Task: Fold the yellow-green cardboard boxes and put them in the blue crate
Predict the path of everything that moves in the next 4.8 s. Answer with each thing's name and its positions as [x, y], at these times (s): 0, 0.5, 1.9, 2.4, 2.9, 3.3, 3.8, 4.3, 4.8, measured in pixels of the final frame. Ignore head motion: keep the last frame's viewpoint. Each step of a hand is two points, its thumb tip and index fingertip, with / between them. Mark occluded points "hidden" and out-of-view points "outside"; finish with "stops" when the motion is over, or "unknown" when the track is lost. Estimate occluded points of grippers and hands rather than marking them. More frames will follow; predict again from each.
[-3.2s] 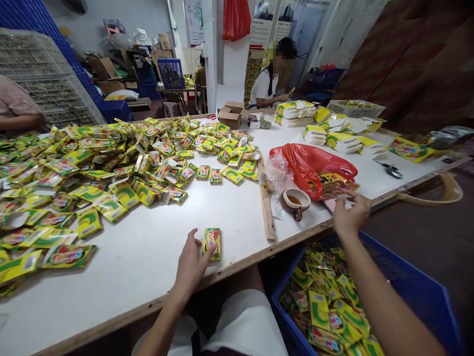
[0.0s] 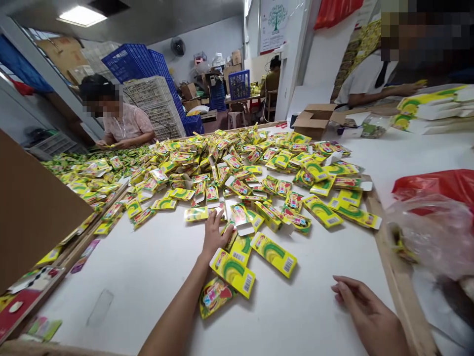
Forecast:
yellow-green cardboard box: [233, 272] [233, 272] [233, 272] [233, 272] [233, 272] [246, 312] [260, 320] [263, 322] [267, 330]
yellow-green cardboard box: [274, 255] [274, 255] [274, 255] [274, 255] [274, 255] [336, 302] [336, 294] [352, 301] [341, 308]
yellow-green cardboard box: [196, 214] [196, 214] [196, 214] [215, 241] [229, 248] stops
yellow-green cardboard box: hidden hidden [172, 203] [218, 216] [240, 221] stops
left hand: [229, 225]/[222, 211] [210, 230]/[200, 218] [170, 189]/[162, 193] [220, 189]/[213, 186] [238, 206]/[229, 192] [235, 281]/[221, 262] [252, 293]/[239, 270] [253, 298]/[244, 275] [262, 314]/[255, 295]

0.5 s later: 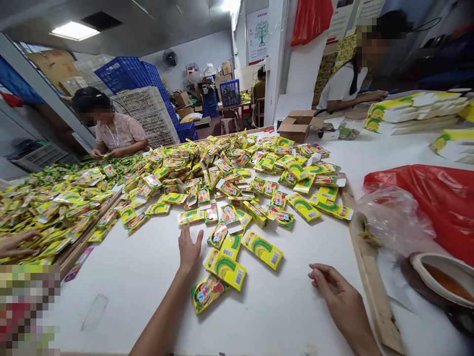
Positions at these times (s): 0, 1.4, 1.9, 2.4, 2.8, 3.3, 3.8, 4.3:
yellow-green cardboard box: [226, 269] [226, 269] [226, 269] [226, 269] [237, 305] [249, 309] [251, 311] [253, 316]
yellow-green cardboard box: [262, 249] [262, 249] [262, 249] [262, 249] [316, 287] [315, 280] [326, 283] [317, 290]
yellow-green cardboard box: [191, 217] [191, 217] [208, 241] [220, 245] stops
yellow-green cardboard box: hidden [166, 207] [211, 218] [230, 221] stops
left hand: [202, 230]/[193, 220] [164, 194]/[157, 198] [212, 192]/[206, 189] [227, 206]/[220, 194] [225, 275]/[212, 259] [239, 284]/[228, 264] [240, 287]/[232, 268] [246, 299]/[242, 284]

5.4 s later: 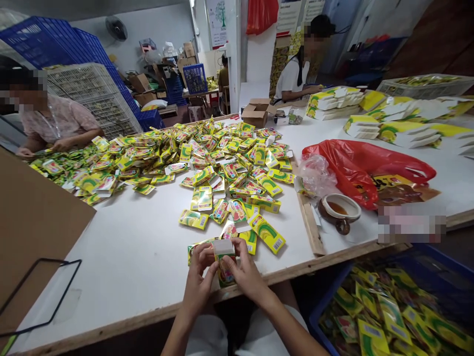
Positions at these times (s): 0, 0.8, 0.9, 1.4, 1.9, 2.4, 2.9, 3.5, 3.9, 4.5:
yellow-green cardboard box: [195, 252] [195, 252] [195, 252] [195, 252] [195, 252] [195, 252] [195, 252] [195, 252] [195, 252] [209, 252]
yellow-green cardboard box: [225, 265] [232, 265] [233, 266] [235, 262] [235, 262] [234, 263] [228, 266] [229, 266] [229, 266] hidden
left hand: [216, 260]/[210, 244] [217, 262]/[219, 253] [219, 264]/[221, 254] [74, 294]/[74, 293] [65, 311]/[44, 328] [65, 312]/[45, 327] [216, 269]/[214, 254] [218, 264]/[221, 260] [218, 260]/[220, 256] [209, 259]/[206, 235]
right hand: [226, 256]/[228, 243] [229, 254]/[224, 252] [230, 255]/[225, 252] [232, 254]/[228, 251] [233, 253]/[229, 250] [232, 253]/[229, 249] [230, 259]/[224, 257] [226, 261]/[222, 261] [224, 254]/[222, 257] [318, 277]/[314, 272]

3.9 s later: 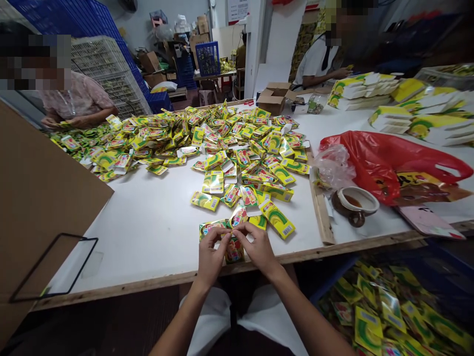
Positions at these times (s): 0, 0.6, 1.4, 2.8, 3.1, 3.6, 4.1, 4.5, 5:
yellow-green cardboard box: [210, 228] [220, 230] [221, 249] hidden hidden hidden hidden hidden hidden
yellow-green cardboard box: [238, 217] [238, 217] [238, 217] [235, 219] [226, 237] [224, 246] stops
left hand: [229, 237]/[231, 235] [219, 237]/[217, 215] [216, 241]/[218, 236] [236, 231]/[229, 213] [225, 251]/[213, 236] [219, 242]/[215, 228] [222, 243]/[225, 232] [223, 237]/[226, 235] [223, 231]/[224, 230]
right hand: [236, 233]/[233, 236] [329, 260]/[325, 257] [229, 239]/[224, 236] [348, 264]/[343, 258] [241, 244]/[244, 233] [234, 242]/[232, 229] [232, 234]/[227, 235] [230, 235]/[226, 234] [229, 229]/[227, 231]

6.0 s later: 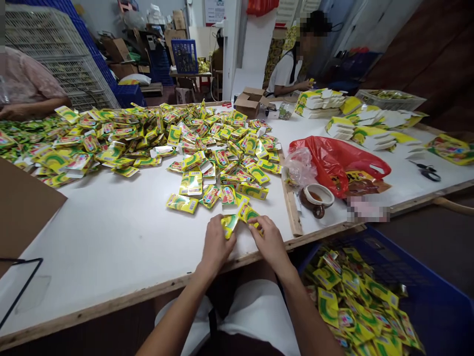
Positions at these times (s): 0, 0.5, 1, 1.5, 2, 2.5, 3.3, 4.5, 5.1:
yellow-green cardboard box: [250, 215] [253, 225] [253, 225] [253, 225] [253, 225] [216, 243] [214, 248] hidden hidden
yellow-green cardboard box: [229, 224] [219, 244] [216, 248] [215, 248] hidden hidden hidden hidden hidden
yellow-green cardboard box: [182, 204] [182, 204] [182, 204] [182, 204] [182, 204] [182, 204] [182, 204] [212, 238] [214, 248]
left hand: [235, 230]/[227, 217] [213, 242]/[208, 226] [212, 236]/[212, 231] [211, 238]/[214, 236] [213, 243]/[214, 239] [214, 241]/[207, 228] [210, 235]/[210, 232] [199, 231]/[190, 223] [208, 242]/[207, 235]
right hand: [248, 227]/[244, 225] [222, 233]/[223, 225] [219, 232]/[216, 229] [215, 232]/[212, 234] [269, 235]/[269, 224] [226, 238]/[224, 228] [217, 230]/[214, 231] [210, 244]/[206, 234] [219, 236]/[214, 237]

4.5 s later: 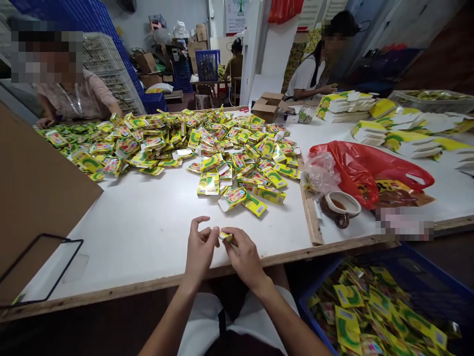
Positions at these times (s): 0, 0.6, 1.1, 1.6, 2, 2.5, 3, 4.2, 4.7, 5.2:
yellow-green cardboard box: [226, 237] [228, 248] [228, 251] [229, 248] [253, 246] hidden hidden hidden hidden hidden
yellow-green cardboard box: [234, 197] [234, 197] [234, 197] [234, 197] [234, 197] [242, 212] [230, 243] [219, 246] hidden hidden
left hand: [216, 228]/[208, 220] [223, 240]/[223, 233] [226, 238]/[227, 236] [224, 238]/[228, 235] [226, 230]/[229, 223] [227, 209]/[233, 208] [223, 239]/[220, 231] [214, 232]/[216, 232] [152, 188]/[151, 182] [120, 151]/[110, 154]
right hand: [226, 242]/[222, 231] [234, 235]/[230, 236] [231, 236]/[228, 235] [235, 233]/[231, 234] [261, 236]/[257, 236] [302, 239]/[299, 235] [235, 236]/[237, 230] [223, 231]/[220, 232] unknown

